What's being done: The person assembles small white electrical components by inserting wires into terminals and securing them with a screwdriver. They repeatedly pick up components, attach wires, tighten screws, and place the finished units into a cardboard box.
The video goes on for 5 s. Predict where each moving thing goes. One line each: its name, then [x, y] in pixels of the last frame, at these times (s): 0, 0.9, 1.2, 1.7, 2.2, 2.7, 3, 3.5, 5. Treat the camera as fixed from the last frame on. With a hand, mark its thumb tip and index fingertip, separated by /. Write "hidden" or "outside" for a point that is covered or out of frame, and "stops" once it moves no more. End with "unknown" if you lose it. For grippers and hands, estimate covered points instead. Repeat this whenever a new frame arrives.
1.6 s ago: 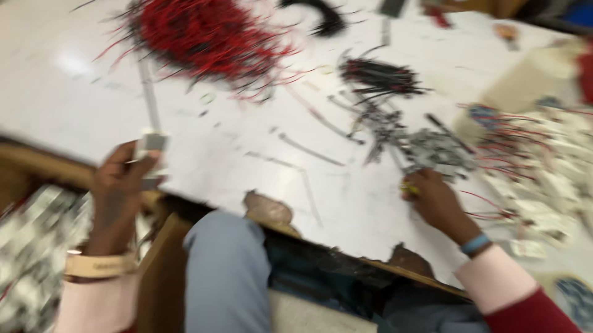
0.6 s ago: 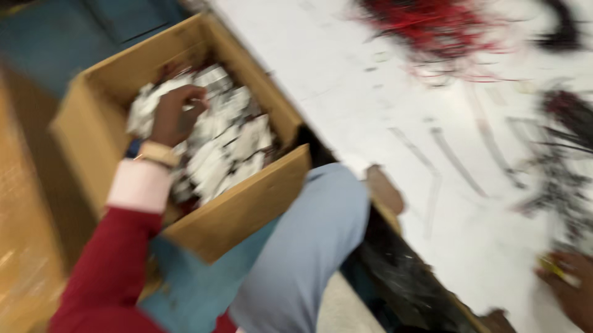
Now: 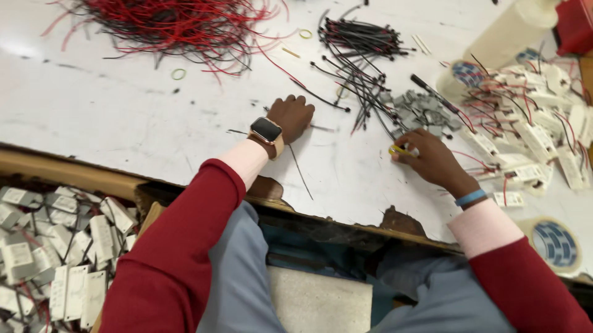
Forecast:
yellow-handled screwdriver: [408, 154] hidden hidden [449, 109] stops
short black connector cable: [310, 126] [389, 124] [388, 127] [355, 147] [359, 134] [360, 135] [360, 137] [368, 138] [325, 159]
white module with red and black leads: [482, 144] [482, 144] [482, 144] [482, 144] [479, 125] [384, 163] [371, 167] [377, 157] [381, 164]
left hand: [303, 126]/[306, 122] [388, 128]/[385, 133] [383, 126]/[385, 129] [378, 110]/[381, 120] [382, 111]/[384, 119] [382, 118]/[381, 123] [383, 124]/[381, 128] [386, 130]/[384, 135] [357, 162]/[357, 160]
right hand: [393, 159]/[398, 149] [405, 121]/[396, 118] [404, 118]/[397, 121] [422, 131]/[423, 133] [477, 132]/[486, 122] [381, 156]/[389, 147] [385, 142]/[388, 146] [398, 131]/[393, 134] [421, 148]/[420, 138]

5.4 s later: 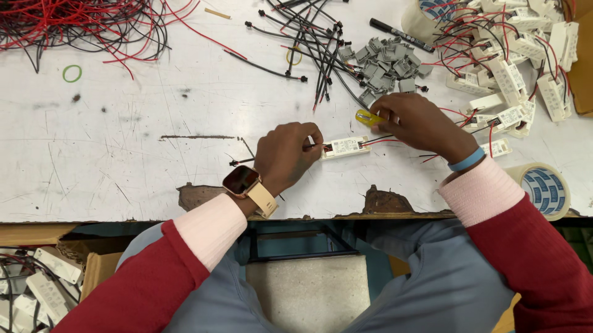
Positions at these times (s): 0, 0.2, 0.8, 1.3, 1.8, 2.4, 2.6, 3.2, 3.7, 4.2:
yellow-handled screwdriver: [380, 123] [390, 96] [386, 90] [370, 108] [384, 113] [364, 116] [368, 120] [371, 122] [365, 123] [394, 92]
right hand: [375, 131]/[375, 114] [386, 107]/[387, 89] [416, 25]/[407, 75] [414, 56]/[403, 112] [389, 62]/[397, 107] [363, 71]/[376, 109] [358, 75]/[373, 112] [365, 67]/[382, 107] [375, 64]/[387, 106] [352, 91]/[382, 113]

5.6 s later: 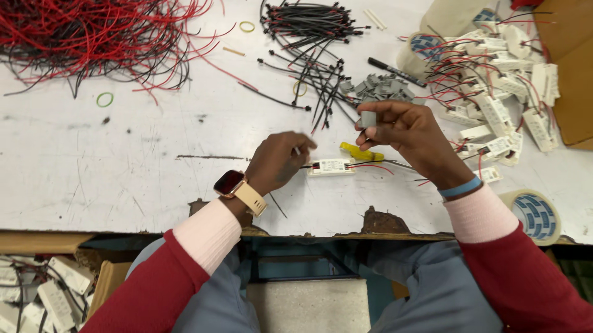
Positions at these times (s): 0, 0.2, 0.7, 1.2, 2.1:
small grey terminal cap: [368, 119] [345, 127] [325, 147] [320, 163] [314, 163]
left hand: [311, 156]/[315, 145] [327, 152]/[328, 128] [323, 160]/[322, 140] [307, 167]/[305, 162] [308, 166]/[310, 162]
right hand: [370, 132]/[360, 109] [347, 138]/[347, 121] [331, 154]/[329, 146] [321, 175]/[319, 160] [320, 181]/[318, 169]

